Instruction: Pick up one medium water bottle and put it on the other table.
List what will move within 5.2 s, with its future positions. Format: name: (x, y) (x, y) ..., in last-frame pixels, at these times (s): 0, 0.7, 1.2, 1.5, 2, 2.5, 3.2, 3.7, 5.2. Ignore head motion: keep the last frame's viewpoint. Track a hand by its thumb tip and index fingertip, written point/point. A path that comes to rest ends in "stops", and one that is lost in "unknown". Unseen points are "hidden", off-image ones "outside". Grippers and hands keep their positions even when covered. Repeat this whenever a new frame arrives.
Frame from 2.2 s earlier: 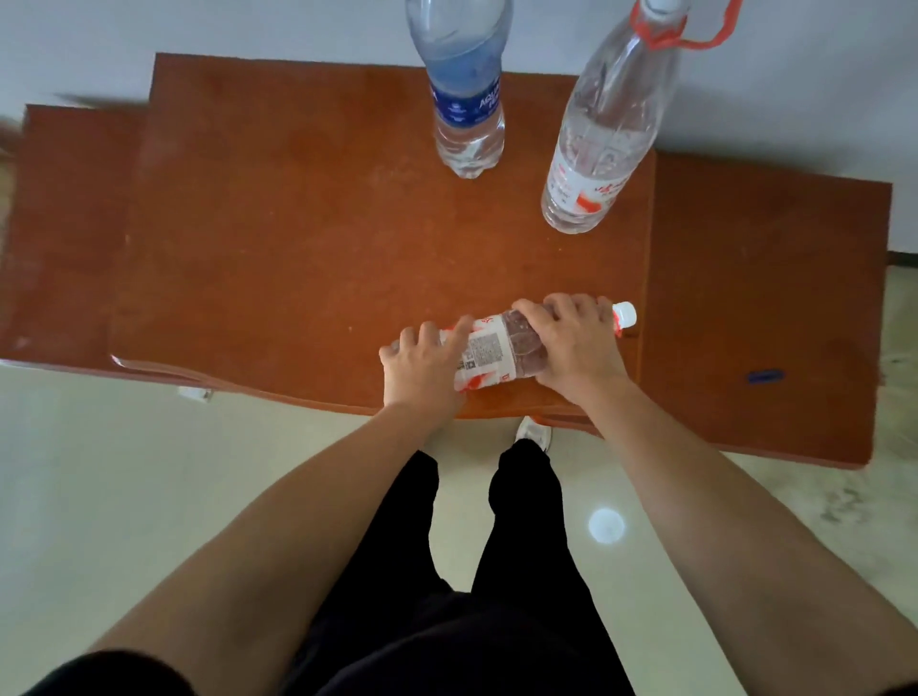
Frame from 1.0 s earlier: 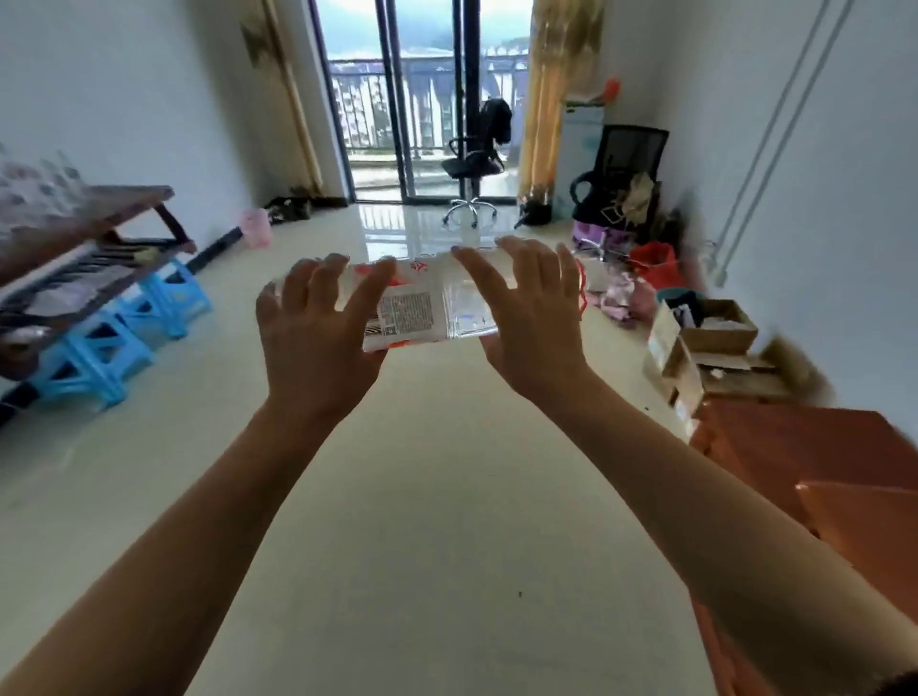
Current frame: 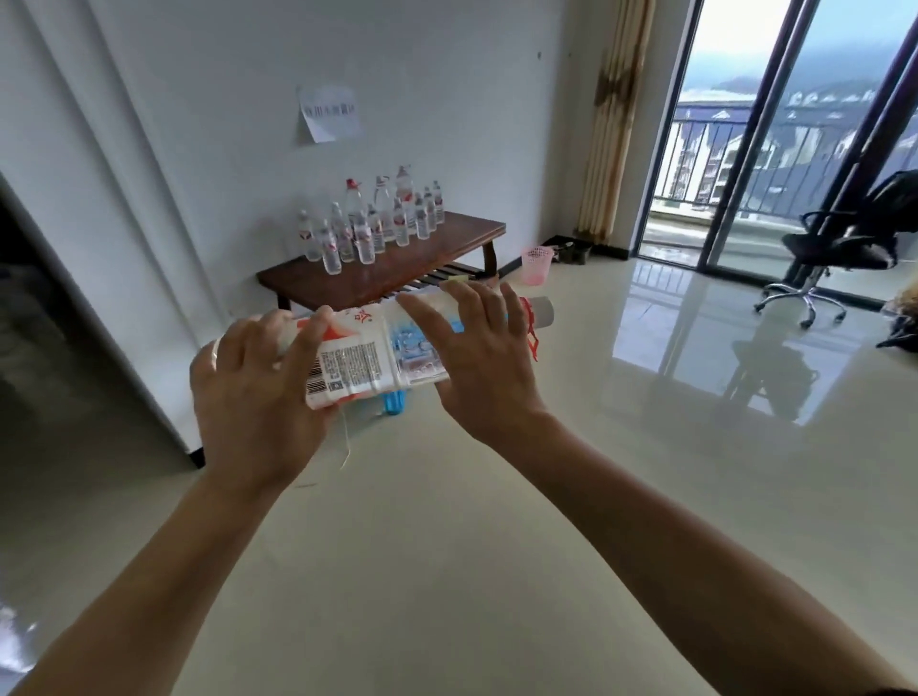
clear water bottle with red-and-white label and red handle: (380, 350) (354, 231) (390, 181) (398, 182) (431, 182) (419, 194) (356, 229) (356, 230) hidden
left hand: (342, 389)/(313, 316) (333, 257)/(325, 209) (372, 198)/(365, 166) (384, 199)/(377, 169) (421, 195)/(413, 177) (415, 207)/(400, 196) (374, 249)/(354, 248) (371, 248)/(352, 244) (494, 198)/(508, 176)
right hand: (453, 366)/(416, 288) (393, 255)/(369, 201) (413, 199)/(399, 156) (420, 194)/(404, 164) (443, 190)/(454, 160) (429, 173)/(422, 186) (344, 208)/(348, 210) (346, 211)/(348, 212) (426, 210)/(388, 179)

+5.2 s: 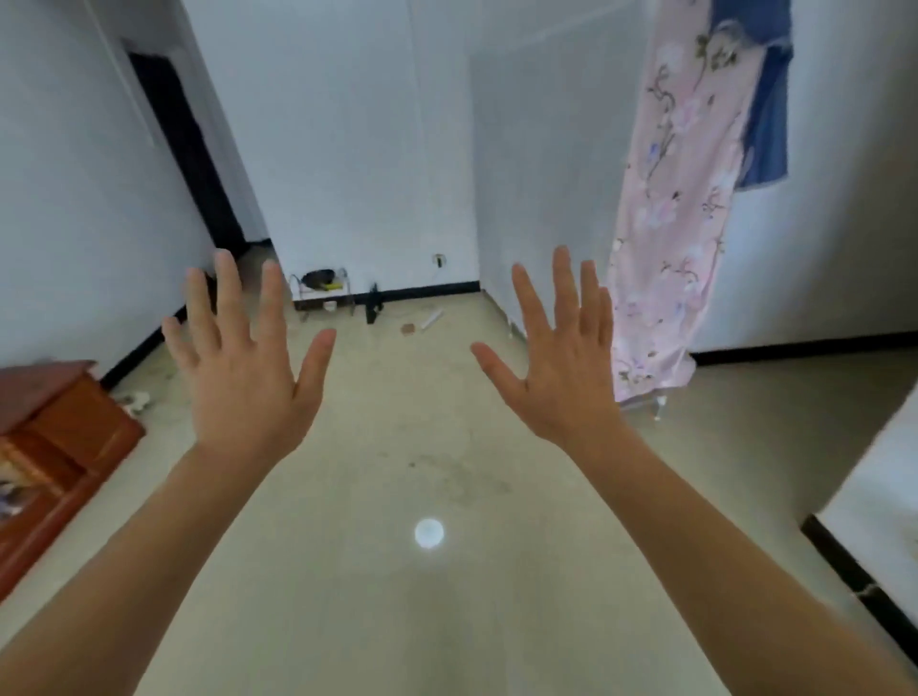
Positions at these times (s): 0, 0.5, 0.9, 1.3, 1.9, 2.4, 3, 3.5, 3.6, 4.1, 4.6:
left hand: (322, 330)/(265, 271) outside outside outside outside outside outside outside outside outside outside
right hand: (482, 340)/(523, 266) (49, 365)/(61, 302) outside outside outside outside outside outside outside outside outside

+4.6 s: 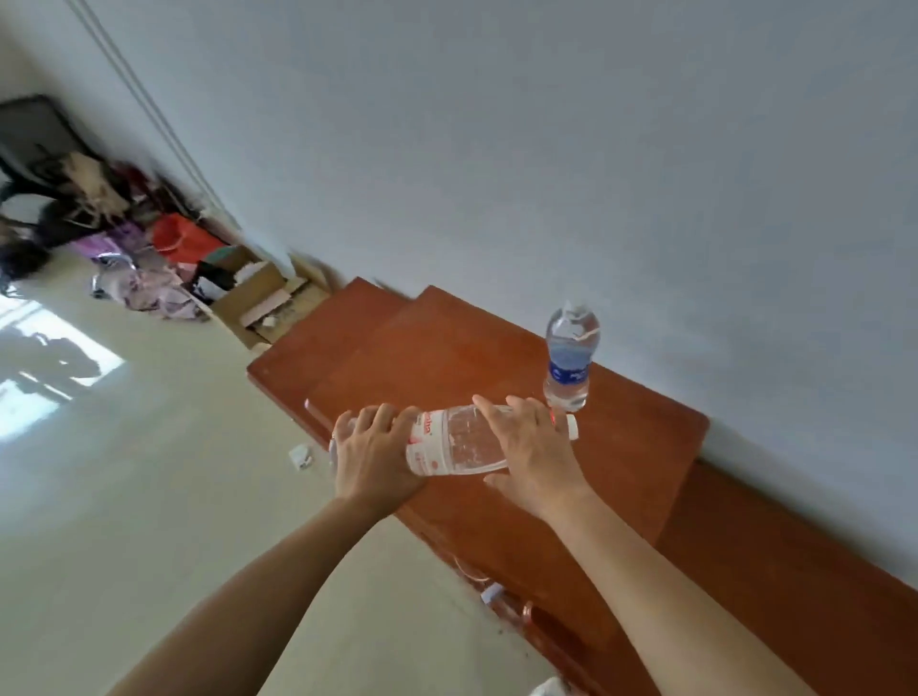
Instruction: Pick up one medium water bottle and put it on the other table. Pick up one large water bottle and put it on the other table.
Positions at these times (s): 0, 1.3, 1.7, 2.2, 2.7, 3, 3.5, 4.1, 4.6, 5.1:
clear water bottle with red-and-white label and red handle: (456, 441) outside outside hidden hidden hidden hidden hidden hidden hidden
left hand: (438, 463)/(417, 419) outside unknown
right hand: (484, 473)/(478, 394) outside unknown

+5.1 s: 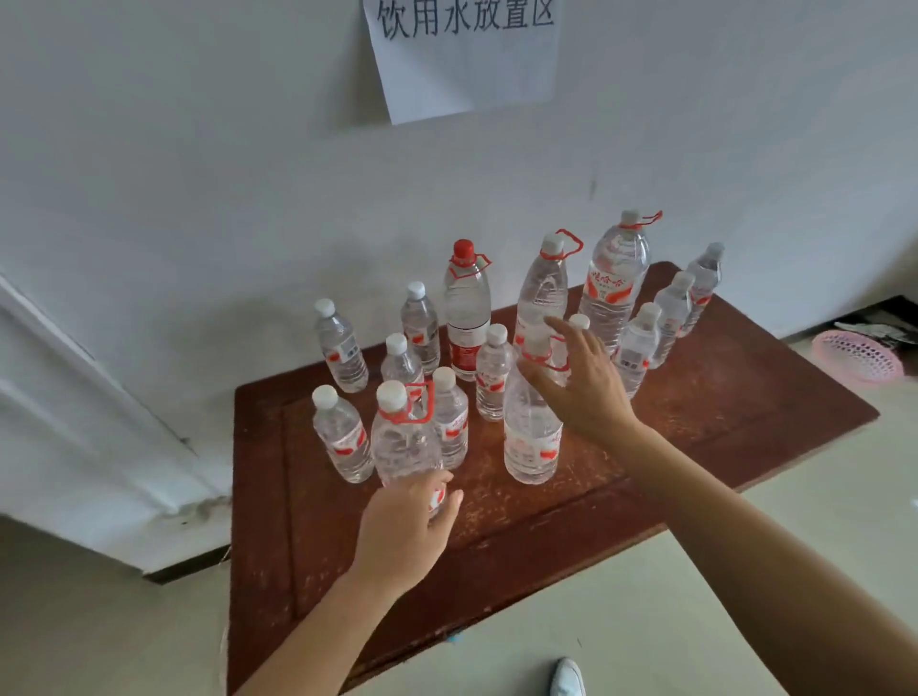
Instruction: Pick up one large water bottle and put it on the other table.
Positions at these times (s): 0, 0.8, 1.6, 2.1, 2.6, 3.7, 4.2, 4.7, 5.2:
right hand: (522, 362)/(545, 324) outside unknown

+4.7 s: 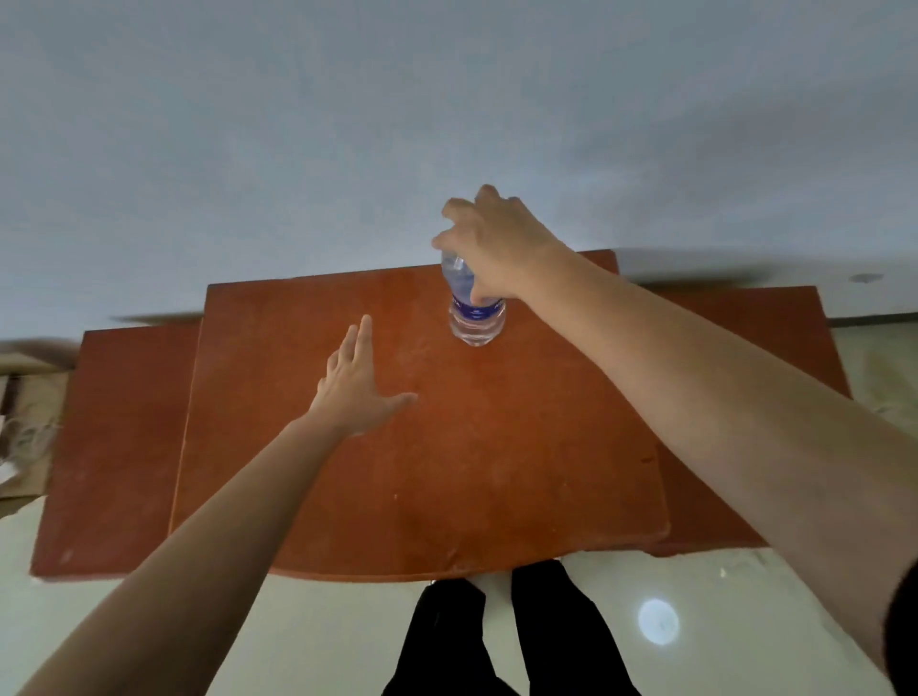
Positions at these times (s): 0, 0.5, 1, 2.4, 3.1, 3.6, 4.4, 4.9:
Aquafina water bottle with blue label and white handle: (473, 287) (570, 318) (546, 403) outside hidden hidden hidden hidden
left hand: (421, 395)/(368, 314) (526, 350)/(540, 279) (498, 413)/(516, 360) outside unknown
right hand: (475, 296)/(450, 246) (622, 360)/(622, 287) (582, 454)/(600, 388) outside unknown

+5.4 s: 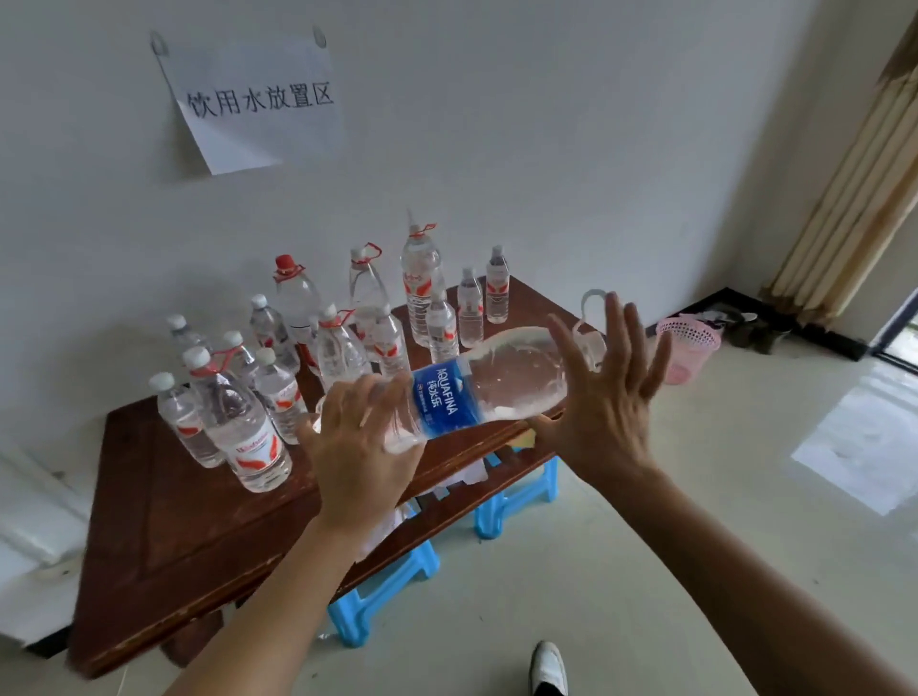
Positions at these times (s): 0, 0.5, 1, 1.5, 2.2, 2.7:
Aquafina water bottle with blue label and white handle: (470, 387) (492, 305) (469, 334) (420, 342) stops
left hand: (422, 431)/(399, 377) (476, 350)/(448, 317) (470, 381)/(453, 348) (448, 378)/(427, 367) stops
right hand: (530, 406)/(555, 311) (518, 255)/(510, 271) (464, 301)/(478, 304) (401, 322)/(416, 299) stops

